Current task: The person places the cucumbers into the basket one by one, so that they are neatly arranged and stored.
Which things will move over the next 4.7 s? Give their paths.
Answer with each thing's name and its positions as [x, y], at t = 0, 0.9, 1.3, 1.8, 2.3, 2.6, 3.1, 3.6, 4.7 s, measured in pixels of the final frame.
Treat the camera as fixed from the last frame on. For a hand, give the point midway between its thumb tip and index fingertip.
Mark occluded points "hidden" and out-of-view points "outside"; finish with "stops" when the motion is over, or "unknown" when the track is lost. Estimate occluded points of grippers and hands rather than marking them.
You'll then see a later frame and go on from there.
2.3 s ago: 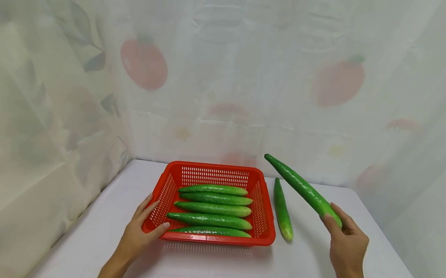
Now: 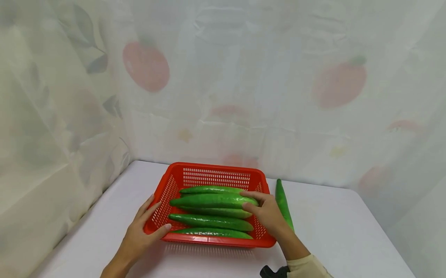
green cucumber: [214, 201] [212, 208] stops
right hand: [236, 199] [231, 202] [236, 197] [259, 193] [277, 196] [286, 198] [293, 201] [294, 205] [284, 217]

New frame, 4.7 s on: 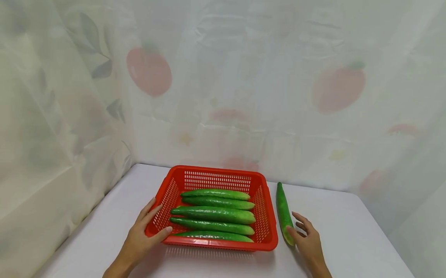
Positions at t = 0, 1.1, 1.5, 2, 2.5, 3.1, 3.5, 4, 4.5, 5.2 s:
green cucumber: [284, 215] [290, 212] [294, 209] [297, 201] [297, 190] [286, 180] [272, 176] [251, 176] [232, 182] [220, 193]
right hand: [285, 220] [293, 224] [300, 222] [304, 216] [307, 205] [302, 197] [291, 190] [271, 187] [254, 188] [238, 192]

